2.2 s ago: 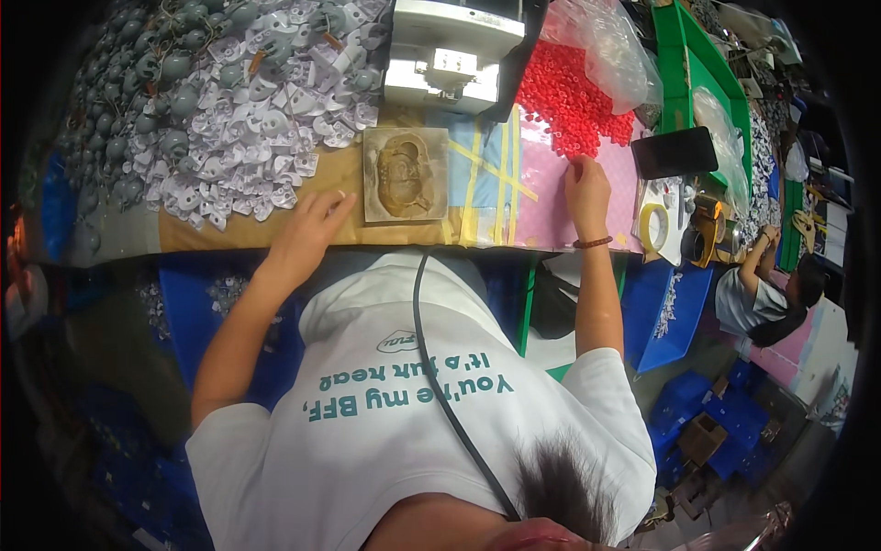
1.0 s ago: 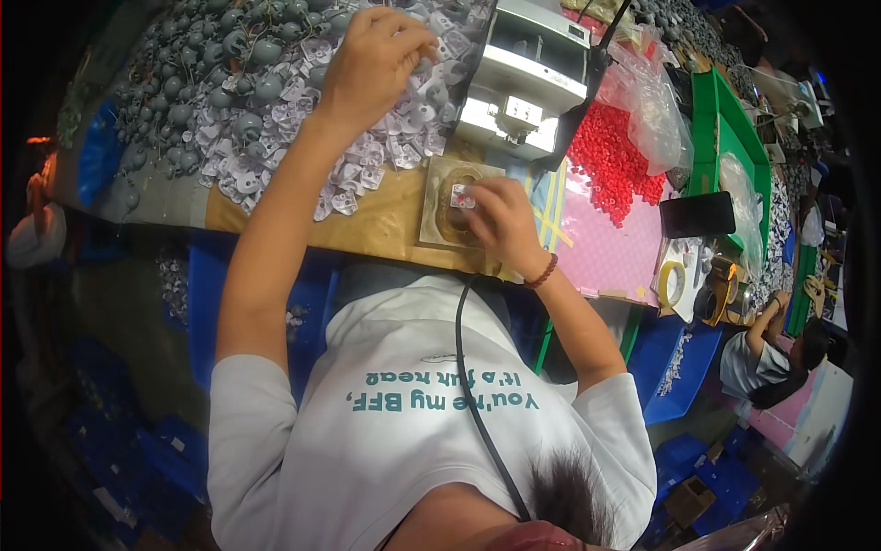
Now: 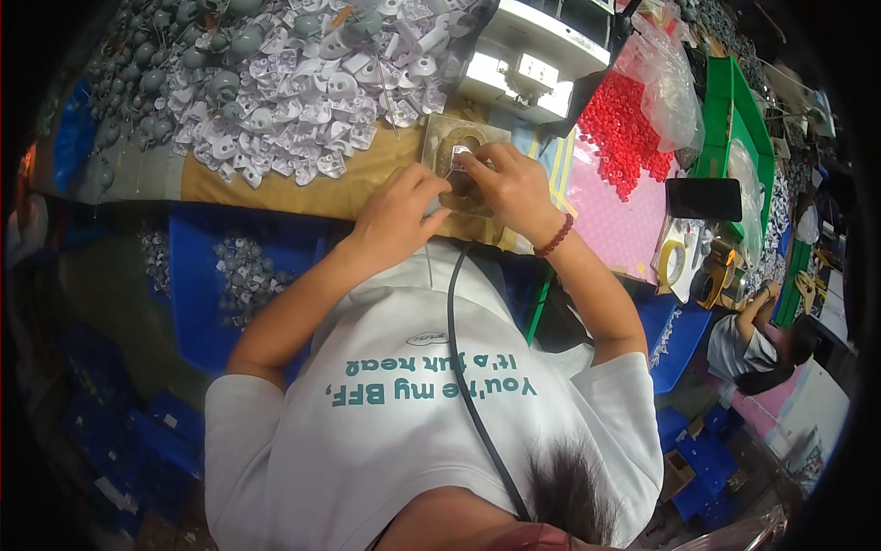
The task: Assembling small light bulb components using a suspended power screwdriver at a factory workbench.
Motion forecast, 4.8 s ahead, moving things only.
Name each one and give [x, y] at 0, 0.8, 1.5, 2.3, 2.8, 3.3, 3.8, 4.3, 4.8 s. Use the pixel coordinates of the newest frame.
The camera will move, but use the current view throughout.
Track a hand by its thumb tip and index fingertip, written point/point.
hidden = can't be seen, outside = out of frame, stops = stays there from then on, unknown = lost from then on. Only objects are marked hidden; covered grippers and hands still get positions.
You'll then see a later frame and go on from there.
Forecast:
black electric screwdriver: [595, 79] [595, 79] [595, 79] [595, 79] [595, 79] [677, 116] [593, 30] [579, 99] [581, 132]
gray ball with cord: hidden hidden [538, 153] [473, 147] [471, 150] [471, 150] [472, 149] hidden hidden
left hand: [441, 213]/[444, 191] [438, 192]/[459, 159] [440, 192]/[466, 162] [442, 191]/[456, 171] [460, 171]/[472, 144] [460, 170]/[470, 144] stops
right hand: [479, 182]/[466, 163] [482, 196]/[470, 178] [527, 153]/[531, 145] [470, 162]/[483, 147] [541, 122]/[554, 106] [641, 70]/[687, 78] [535, 24]/[543, 36] [496, 106]/[528, 67] [488, 136]/[512, 99]

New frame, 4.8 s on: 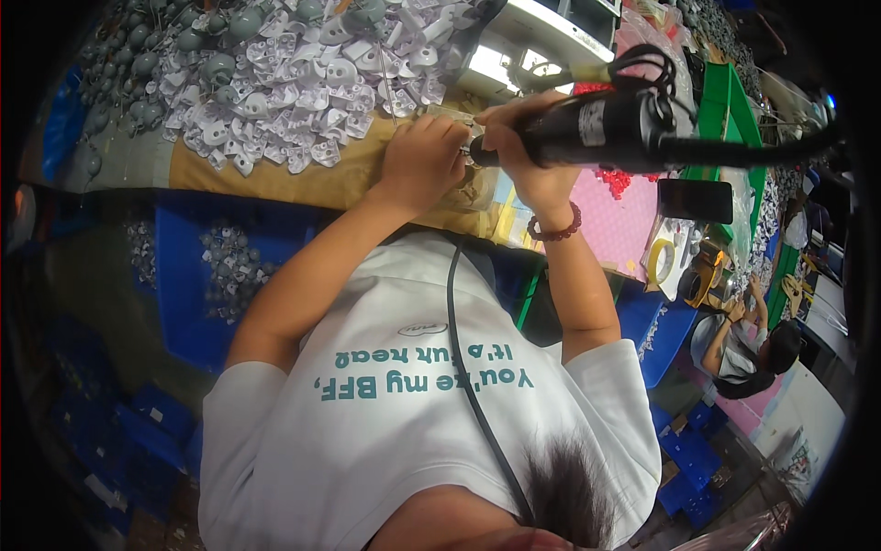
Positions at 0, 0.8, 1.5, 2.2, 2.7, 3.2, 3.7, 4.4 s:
black electric screwdriver: [585, 131] [584, 126] [597, 82] stops
white plastic housing: hidden hidden hidden hidden hidden [289, 80] [460, 163] [458, 150]
left hand: [456, 160]/[463, 140] [459, 161]/[461, 137] [459, 168]/[463, 144] [453, 171]/[469, 144] [275, 171]/[277, 144] [297, 80]/[305, 61] [450, 175]/[458, 152] [421, 104]/[427, 79]
right hand: [492, 130]/[520, 94] [500, 131]/[510, 118] [481, 134]/[477, 127] [505, 112]/[497, 112] [447, 176]/[436, 159] [611, 198]/[611, 194] [629, 199]/[632, 197] [466, 173]/[462, 157]

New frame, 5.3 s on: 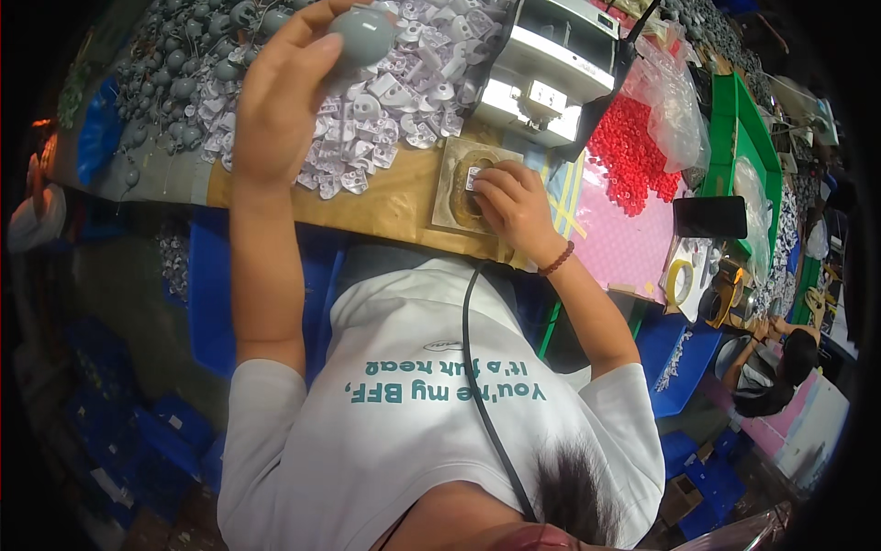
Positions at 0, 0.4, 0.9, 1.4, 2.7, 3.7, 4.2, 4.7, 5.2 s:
black electric screwdriver: [600, 105] [600, 105] [600, 105] [600, 105] [600, 105] [606, 102] [632, 61] [588, 115] [585, 145]
gray ball with cord: [361, 37] [454, 225] [452, 206] [456, 197] [494, 175] [487, 169] [487, 171] hidden hidden
left hand: [354, 38]/[360, 9] [471, 242]/[479, 215] [462, 217]/[454, 187] [456, 210]/[460, 179] [459, 212]/[472, 193] [477, 187]/[481, 170] stops
right hand: [484, 197]/[481, 188] [497, 224]/[491, 188] [489, 198]/[483, 185] [491, 209]/[484, 193] [491, 188]/[503, 177] [598, 99]/[608, 94] [581, 44]/[601, 31] [512, 121]/[548, 76] [506, 146]/[536, 110]

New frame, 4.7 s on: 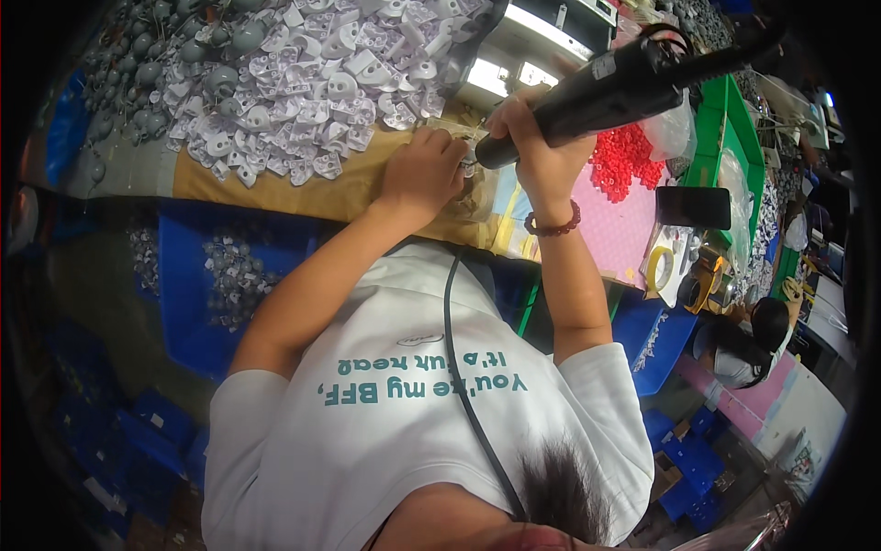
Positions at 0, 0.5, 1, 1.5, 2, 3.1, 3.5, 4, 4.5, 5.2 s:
black electric screwdriver: [585, 102] [580, 133] [572, 167] [565, 168] [622, 119] [593, 91] stops
gray ball with cord: hidden hidden hidden hidden [463, 157] [468, 166] [261, 265] hidden hidden hidden
small red plastic piece: hidden hidden hidden hidden hidden hidden hidden [589, 146] [513, 159] [489, 163]
left hand: [457, 173]/[462, 152] [456, 173]/[462, 153] [453, 171]/[460, 153] [453, 172]/[461, 152] [459, 173]/[463, 145] [454, 180]/[461, 154] [269, 260]/[272, 235] [436, 55]/[448, 28] [444, 194]/[462, 178] [433, 113]/[441, 85]
right hand: [504, 104]/[545, 59] [496, 130]/[531, 94] [473, 159]/[491, 132] [472, 156]/[476, 154] [597, 108]/[609, 105] [484, 128]/[479, 117] [593, 163]/[591, 154] [592, 157]/[588, 144] [519, 166]/[519, 154] [469, 187]/[464, 170]

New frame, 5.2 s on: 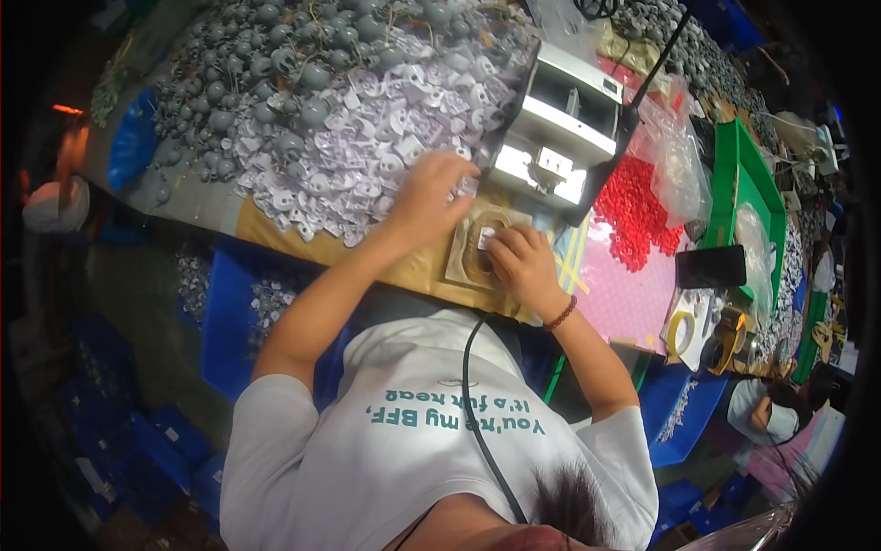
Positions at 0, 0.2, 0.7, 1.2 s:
small red plastic piece: [512, 238] [506, 240] [490, 243] hidden
gray ball with cord: hidden hidden [489, 77] [519, 271]
left hand: [466, 194]/[472, 170] [422, 73]/[433, 63] [444, 13]/[463, 0] [498, 225]/[505, 188]
right hand: [497, 259]/[492, 244] [496, 259]/[490, 242] [538, 223]/[545, 202] [512, 235]/[510, 205]

